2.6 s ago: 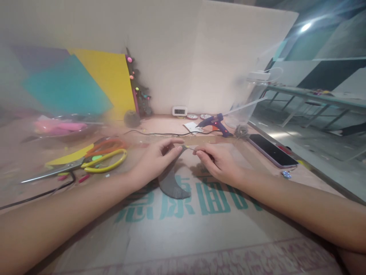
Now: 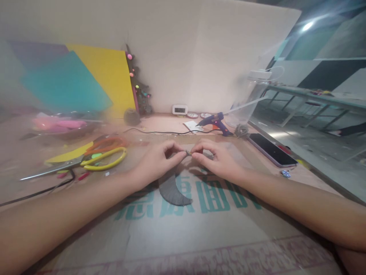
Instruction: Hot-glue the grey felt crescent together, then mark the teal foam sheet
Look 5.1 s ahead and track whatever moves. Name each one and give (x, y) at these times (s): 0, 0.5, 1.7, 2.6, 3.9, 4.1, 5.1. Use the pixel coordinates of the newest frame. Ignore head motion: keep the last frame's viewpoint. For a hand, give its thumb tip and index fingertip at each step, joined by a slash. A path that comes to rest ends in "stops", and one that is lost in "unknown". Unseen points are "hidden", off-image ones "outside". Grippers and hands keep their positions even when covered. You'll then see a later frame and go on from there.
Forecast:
left hand: (186, 153)/(183, 157) (186, 157)/(184, 159) (187, 154)/(188, 149) (189, 159)/(188, 157) stops

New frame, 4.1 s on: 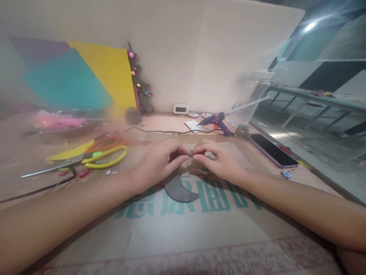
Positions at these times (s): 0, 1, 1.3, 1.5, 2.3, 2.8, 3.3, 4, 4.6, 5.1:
grey felt crescent: (174, 186) (175, 190) (176, 187) (181, 187) (195, 186) (197, 185) (196, 185) (198, 180) (191, 172) (184, 174)
left hand: (187, 157)/(187, 157) (188, 157)/(187, 156) (188, 154)/(184, 158) (189, 155)/(184, 161) (191, 158)/(184, 157) (188, 153)/(187, 156) (186, 154)/(183, 159) (192, 161)/(186, 167) (187, 153)/(183, 157) (183, 149)/(178, 155)
right hand: (193, 155)/(193, 158) (193, 153)/(194, 159) (194, 153)/(193, 156) (193, 155)/(191, 156) (191, 156)/(190, 160) (192, 154)/(193, 159) (191, 156)/(191, 160) (194, 151)/(198, 153) (201, 141)/(198, 145) (199, 148)/(199, 144)

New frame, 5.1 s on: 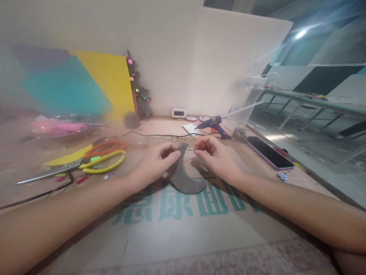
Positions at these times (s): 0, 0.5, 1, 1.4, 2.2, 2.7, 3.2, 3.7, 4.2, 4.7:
grey felt crescent: (181, 178) (181, 180) (181, 180) (181, 182) (178, 169) (176, 167) (175, 171) (168, 183) (164, 192) (165, 193)
left hand: (181, 153)/(176, 159) (182, 154)/(176, 160) (182, 155)/(177, 161) (183, 156)/(178, 161) (179, 161)/(187, 159) (176, 157)/(187, 156) (179, 162)/(190, 156) (180, 150)/(180, 155) (185, 158)/(187, 155) (186, 160)/(192, 155)
right hand: (196, 151)/(197, 147) (197, 152)/(198, 151) (199, 151)/(199, 152) (193, 153)/(193, 155) (193, 154)/(193, 156) (192, 155)/(196, 157) (198, 151)/(198, 164) (195, 154)/(192, 142) (190, 158)/(185, 146) (191, 158)/(188, 160)

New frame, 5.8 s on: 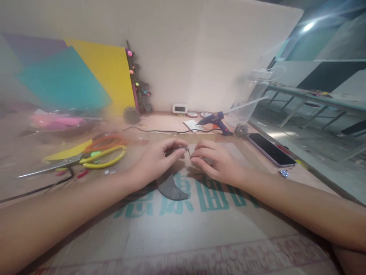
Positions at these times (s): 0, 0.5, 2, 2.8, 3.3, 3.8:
grey felt crescent: (166, 185) (176, 158) (179, 151) (174, 155) stops
blue hot glue gun: (214, 119) (214, 119) (228, 128) (228, 151) stops
left hand: (184, 151)/(187, 146) (186, 159)/(184, 157) (190, 176)/(191, 171) (184, 160)/(185, 153) (183, 160)/(180, 155) (184, 162)/(181, 157)
right hand: (194, 160)/(194, 163) (224, 133)/(238, 138) (216, 139)/(215, 139) (224, 158)/(226, 164) (222, 159)/(226, 164) (220, 159)/(218, 161)

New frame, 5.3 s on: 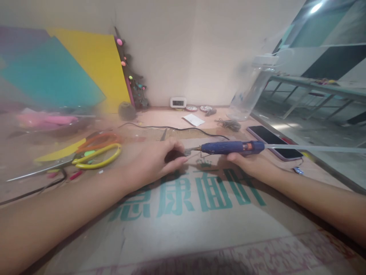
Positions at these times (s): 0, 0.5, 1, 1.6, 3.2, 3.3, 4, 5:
grey felt crescent: (172, 154) (173, 155) (176, 156) (178, 159) (167, 146) (166, 145) (165, 151) (151, 181)
blue hot glue gun: (229, 148) (231, 134) (220, 107) (218, 114) (217, 115) (215, 116) (209, 115) (207, 110)
left hand: (183, 159)/(180, 155) (184, 160)/(180, 157) (185, 161)/(183, 159) (186, 167)/(186, 158) (181, 166)/(177, 168) (181, 166)/(177, 167) (164, 127)/(169, 131) (166, 143)/(167, 149)
right hand: (220, 154)/(215, 151) (227, 138)/(227, 152) (218, 110)/(220, 117) (217, 118)/(221, 118) (220, 124)/(224, 123) (218, 125)/(222, 124) (214, 121)/(215, 117) (184, 139)/(178, 129)

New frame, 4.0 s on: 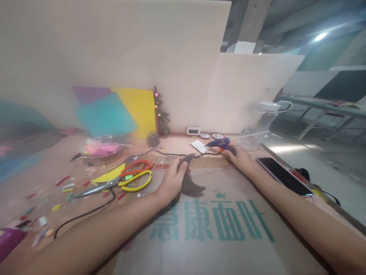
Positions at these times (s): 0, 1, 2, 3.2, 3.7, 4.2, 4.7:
grey felt crescent: (188, 182) (179, 209) (176, 228) (175, 223) (175, 234) (176, 228) (176, 229)
left hand: (188, 163)/(190, 164) (192, 179)/(191, 182) (194, 194)/(193, 184) (191, 187)/(192, 183) (194, 196)/(197, 196) (193, 191)/(194, 182) (193, 193)/(193, 178)
right hand: (225, 151)/(226, 147) (205, 178)/(199, 166) (202, 185)/(196, 178) (198, 191)/(197, 193) (199, 201)/(196, 201) (199, 191)/(195, 184) (199, 193)/(197, 190)

